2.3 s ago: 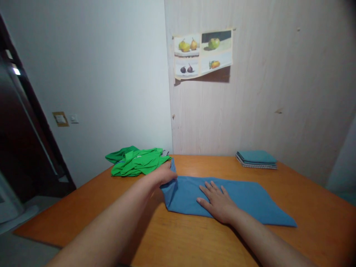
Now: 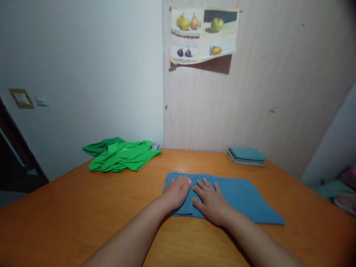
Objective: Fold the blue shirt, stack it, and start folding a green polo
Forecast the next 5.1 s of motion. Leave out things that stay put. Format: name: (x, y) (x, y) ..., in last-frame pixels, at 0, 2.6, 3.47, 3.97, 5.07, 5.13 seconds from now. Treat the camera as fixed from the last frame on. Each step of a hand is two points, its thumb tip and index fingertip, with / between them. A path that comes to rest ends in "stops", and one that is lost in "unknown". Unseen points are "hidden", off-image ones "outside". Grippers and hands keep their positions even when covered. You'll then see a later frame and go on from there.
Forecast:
blue shirt: (222, 198) (213, 196) (200, 194) (201, 195) stops
right hand: (192, 201)/(192, 187) (251, 192)/(252, 193) (214, 195)/(208, 190) (213, 181)/(212, 182) unknown

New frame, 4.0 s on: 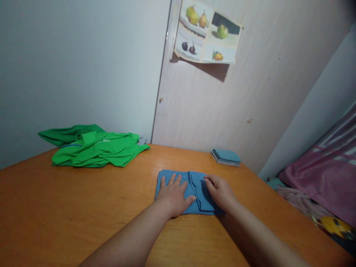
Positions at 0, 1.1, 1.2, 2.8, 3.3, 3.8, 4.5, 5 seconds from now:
blue shirt: (192, 193) (193, 192) (193, 192) (176, 186) (175, 187) (176, 190) (185, 196) (185, 190)
left hand: (197, 196)/(187, 183) (196, 196)/(187, 182) (196, 196)/(187, 182) (165, 157)/(175, 172) (167, 169)/(166, 165) (167, 175)/(167, 170) (164, 178)/(164, 180) (192, 223)/(198, 210)

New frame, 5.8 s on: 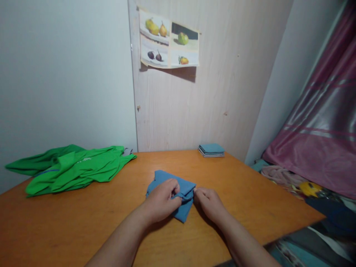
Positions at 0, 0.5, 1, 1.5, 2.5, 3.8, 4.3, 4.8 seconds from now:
blue shirt: (175, 192) (173, 193) (173, 194) (176, 198) (179, 198) (171, 195) (175, 201) (171, 196)
left hand: (177, 199)/(177, 197) (180, 214)/(182, 212) (184, 214)/(188, 218) (174, 182)/(177, 175) (180, 194)/(177, 181) (147, 174)/(149, 177) (170, 184)/(171, 186) (186, 202)/(186, 201)
right hand: (195, 191)/(198, 204) (194, 191)/(194, 195) (200, 186)/(200, 190) (181, 190)/(185, 176) (187, 200)/(191, 193) (165, 197)/(177, 181) (174, 190)/(179, 178) (201, 196)/(201, 202)

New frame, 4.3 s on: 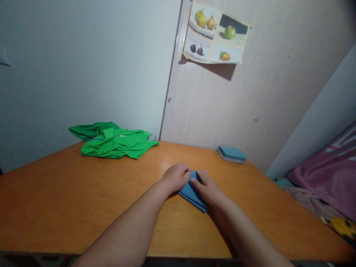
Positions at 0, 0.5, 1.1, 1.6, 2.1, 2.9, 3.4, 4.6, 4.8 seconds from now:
blue shirt: (192, 191) (191, 184) (193, 183) (192, 183) (193, 183) (204, 171) (202, 185) stops
left hand: (190, 173)/(191, 176) (205, 194)/(205, 193) (196, 201)/(201, 195) (194, 205)/(202, 197) (194, 205)/(202, 197) (204, 171)/(204, 168) (201, 161)/(204, 158) (201, 161)/(204, 160) (201, 161)/(203, 161)
right hand: (192, 180)/(197, 171) (220, 193)/(218, 198) (210, 208)/(203, 203) (212, 212)/(208, 208) (207, 212)/(209, 216) (221, 186)/(225, 175) (218, 177)/(210, 169) (222, 184)/(223, 179) (228, 180)/(229, 189)

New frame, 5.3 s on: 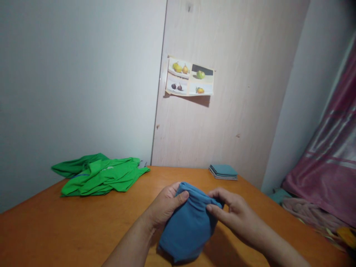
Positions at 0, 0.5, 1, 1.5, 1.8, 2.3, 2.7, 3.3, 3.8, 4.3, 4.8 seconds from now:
blue shirt: (189, 222) (187, 218) (203, 214) (208, 221) (204, 223) (202, 224) (203, 224) (205, 225) (207, 226) (207, 225) (206, 223)
left hand: (189, 195)/(193, 192) (180, 180)/(184, 180) (183, 199)/(178, 193) (183, 219)/(183, 218) (190, 213)/(192, 207) (192, 227)/(196, 217) (176, 208)/(180, 206) (183, 206)/(187, 206) (183, 210)/(188, 208) (184, 206)/(187, 208) (183, 204)/(186, 207)
right hand: (209, 207)/(207, 205) (202, 232)/(187, 215) (215, 204)/(218, 204) (218, 189)/(218, 194) (202, 200)/(204, 193) (201, 211)/(205, 202) (203, 211)/(206, 202) (206, 213)/(207, 203) stops

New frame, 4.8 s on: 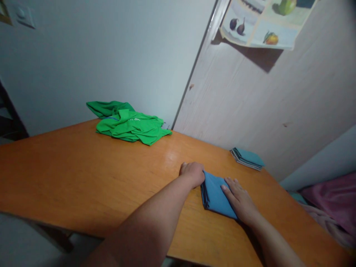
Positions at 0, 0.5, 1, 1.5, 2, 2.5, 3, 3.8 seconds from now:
left hand: (201, 173)/(203, 175) (207, 169)/(207, 170) (210, 176)/(207, 182) (200, 168)/(200, 171) (205, 185)/(206, 187) (208, 197)/(208, 190) (209, 198)/(208, 190) (213, 180)/(215, 177)
right hand: (223, 188)/(224, 179) (222, 187)/(223, 178) (220, 186)/(224, 178) (213, 185)/(212, 174) (212, 184)/(211, 174) stops

